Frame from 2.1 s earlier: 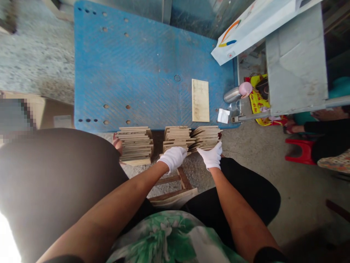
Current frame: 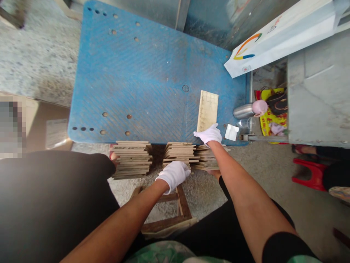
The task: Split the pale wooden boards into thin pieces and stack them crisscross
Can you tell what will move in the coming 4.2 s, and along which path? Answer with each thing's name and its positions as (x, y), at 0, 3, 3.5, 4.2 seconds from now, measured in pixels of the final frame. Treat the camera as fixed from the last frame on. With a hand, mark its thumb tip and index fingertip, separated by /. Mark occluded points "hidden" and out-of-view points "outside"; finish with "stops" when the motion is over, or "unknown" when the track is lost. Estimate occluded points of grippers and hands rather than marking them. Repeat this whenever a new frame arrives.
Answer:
left hand: (190, 172)/(187, 177) (155, 207)/(156, 203) (154, 213)/(155, 208) (159, 220)/(160, 210)

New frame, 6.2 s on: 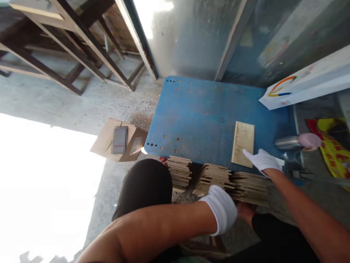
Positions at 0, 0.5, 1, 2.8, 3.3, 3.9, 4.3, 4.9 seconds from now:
left hand: (226, 220)/(224, 217) (191, 173)/(192, 171) (186, 171)/(188, 170) (172, 165)/(176, 163) unknown
right hand: (243, 151)/(258, 154) (232, 151)/(258, 149) unknown

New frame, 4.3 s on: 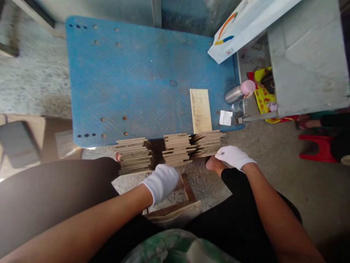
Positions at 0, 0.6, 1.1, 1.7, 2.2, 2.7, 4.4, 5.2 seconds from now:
pale wooden board: hidden hidden hidden hidden hidden hidden (202, 175) (189, 147)
right hand: (217, 156)/(217, 158) (216, 156)/(215, 156) (213, 156)/(216, 157) (214, 157)/(215, 157) (214, 159)/(216, 158) (213, 161)/(214, 156) (206, 178)/(203, 170) (176, 175)/(206, 143)

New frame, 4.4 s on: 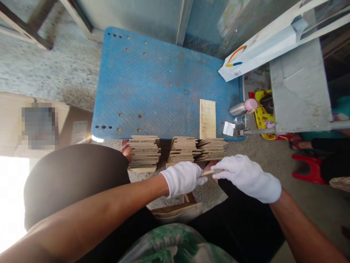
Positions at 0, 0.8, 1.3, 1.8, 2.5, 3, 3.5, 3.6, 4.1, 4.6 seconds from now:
pale wooden board: (211, 172) (204, 146) (206, 130) (216, 106) (209, 115) (208, 117) stops
right hand: (215, 174)/(212, 169) (187, 170)/(216, 145) unknown

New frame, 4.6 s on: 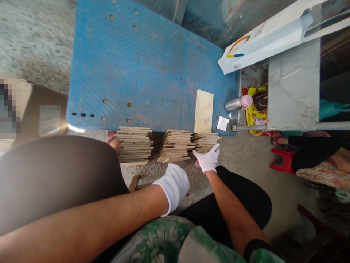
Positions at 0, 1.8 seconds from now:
left hand: (186, 188)/(179, 182) (203, 168)/(204, 160)
right hand: (194, 151)/(219, 144) (226, 177)/(287, 143)

